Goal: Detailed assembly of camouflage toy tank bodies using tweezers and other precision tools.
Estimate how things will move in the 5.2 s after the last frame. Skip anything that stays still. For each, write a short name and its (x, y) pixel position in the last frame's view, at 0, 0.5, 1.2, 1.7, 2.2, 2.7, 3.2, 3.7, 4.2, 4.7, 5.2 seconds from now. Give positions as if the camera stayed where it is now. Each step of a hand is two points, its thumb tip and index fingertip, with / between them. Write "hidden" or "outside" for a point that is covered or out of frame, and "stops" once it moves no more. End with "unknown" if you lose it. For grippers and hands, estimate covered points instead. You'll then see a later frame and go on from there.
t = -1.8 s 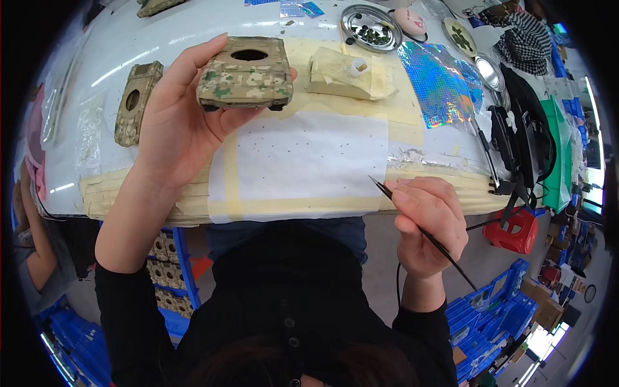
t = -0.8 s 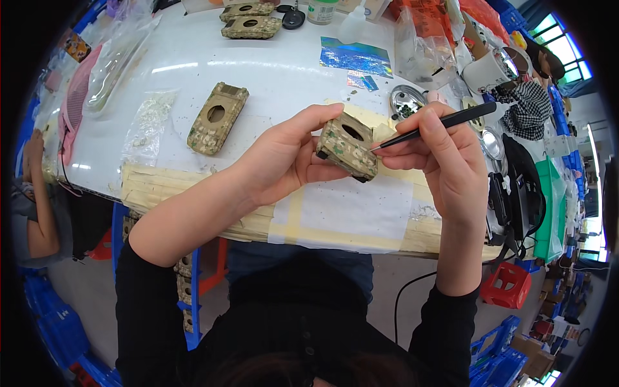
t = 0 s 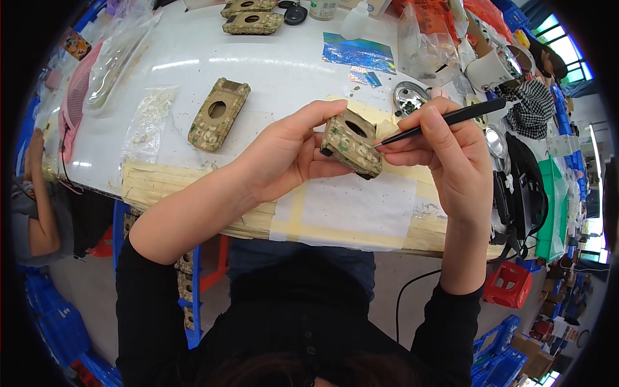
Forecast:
black tweezers: (442, 122) (442, 122) (444, 125) (445, 128) (446, 127) (447, 125) (450, 136) (449, 134) (450, 137) (450, 138) (446, 134)

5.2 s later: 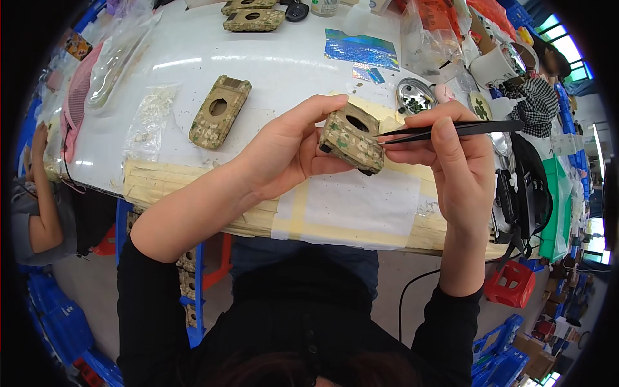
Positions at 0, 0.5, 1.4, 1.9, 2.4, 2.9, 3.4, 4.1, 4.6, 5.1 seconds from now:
camouflage toy tank body: (352, 138) (348, 133) (344, 134) (345, 135) (343, 129) (324, 96) (333, 92) (337, 95) stops
black tweezers: (451, 131) (468, 166) (454, 157) (452, 155) (481, 164) (439, 158) (408, 201) (395, 203) (388, 181) (374, 166)
needle glue applicator: hidden (414, 135) (406, 131) (404, 131) (447, 125) (412, 132) stops
left hand: (335, 91)/(364, 114) (328, 95)/(358, 117) (330, 95)/(366, 118) (331, 95)/(366, 118) (325, 91)/(358, 112) (297, 62)/(338, 81) (297, 59)/(340, 79) (300, 62)/(336, 75) stops
right hand: (442, 116)/(412, 118) (447, 145)/(448, 137) (433, 123)/(421, 122) (426, 119)/(418, 123) (464, 125)/(455, 125) (419, 131)/(429, 123) (376, 202)/(380, 185) (362, 204)/(363, 202) (351, 179)/(352, 180) (343, 165)/(342, 170)

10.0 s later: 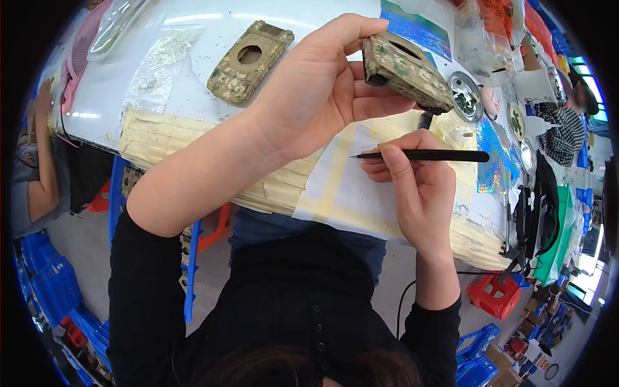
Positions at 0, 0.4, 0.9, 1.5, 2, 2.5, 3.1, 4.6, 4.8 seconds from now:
camouflage toy tank body: (407, 72) (406, 69) (397, 87) (395, 106) (397, 121) stops
black tweezers: (420, 155) (430, 157) (524, 174) (531, 152) (515, 150) stops
left hand: (372, 20)/(404, 47) (371, 19)/(403, 46) (374, 37)/(410, 65) (398, 56)/(413, 59) (391, 124)/(415, 77) (394, 121)/(410, 75) (392, 126)/(410, 77) (391, 121)/(413, 77) (392, 118)/(415, 77)
right hand: (386, 147)/(382, 152) (400, 147)/(396, 152) (524, 163)/(503, 149) (532, 142)/(508, 127) (493, 139)/(474, 132) (496, 141)/(476, 133) (476, 138)/(465, 133) (481, 144)/(470, 129) (482, 145)/(474, 130)

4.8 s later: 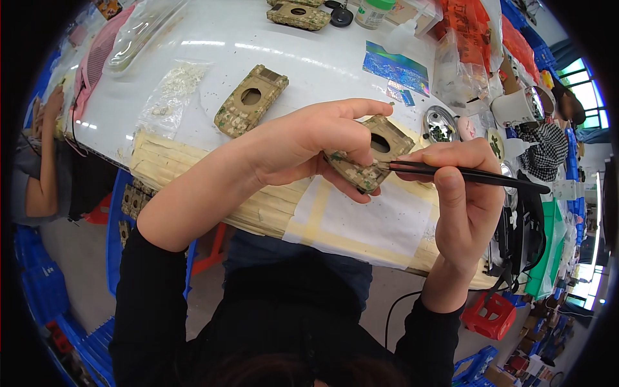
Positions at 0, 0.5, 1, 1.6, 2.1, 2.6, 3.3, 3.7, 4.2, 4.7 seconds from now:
camouflage toy tank body: (371, 153) (371, 152) (371, 151) (367, 143) (215, 59) (222, 74) (234, 69) (218, 77) (91, 249) (118, 262)
camouflage toy tank body: (251, 101) (251, 101) (251, 101) (251, 101) (251, 101) (251, 101) (263, 94) (243, 103) (100, 252) (125, 263)
black tweezers: (465, 174) (465, 175) (465, 170) (499, 164) (506, 178) (498, 179) (492, 180) (491, 178) (529, 194) (526, 210)
left hand: (363, 154)/(390, 116) (362, 155)/(388, 117) (363, 150)/(390, 117) (368, 108)/(385, 106) (217, 39)/(225, 24) (224, 63)/(221, 44) (264, 120)/(253, 93) (236, 127)/(221, 112) (107, 258)/(98, 258) (129, 279)/(122, 273)
right hand: (437, 171)/(431, 159) (427, 169)/(424, 157) (446, 164)/(433, 152) (511, 163)/(487, 138) (525, 184)/(499, 157) (518, 188)/(490, 157) (507, 186)/(482, 158) (508, 184)/(481, 157) (545, 214)/(523, 170) (538, 218)/(518, 187)

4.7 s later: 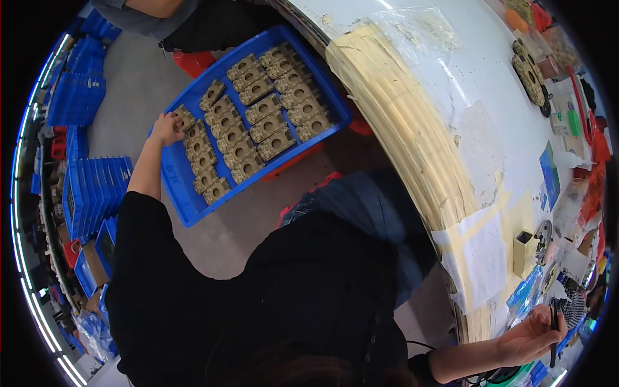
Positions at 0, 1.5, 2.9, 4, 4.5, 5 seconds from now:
camouflage toy tank body: (528, 77) (528, 77) (526, 79) (523, 119) (521, 115) (541, 148)
camouflage toy tank body: (529, 60) (529, 60) (537, 72) (549, 129) stops
black tweezers: (554, 331) (547, 337) (523, 333) (524, 334) (524, 333) (513, 339)
left hand: (179, 137)/(176, 127) (166, 139)/(166, 139) (520, 86)/(533, 73) (506, 116)/(522, 116) (505, 116)/(524, 107) (497, 307)/(500, 280)
right hand: (557, 340)/(560, 314) (548, 347)/(552, 320) (529, 330)/(528, 315) (530, 333)/(530, 318) (530, 330)/(532, 316) (497, 359)/(532, 330)

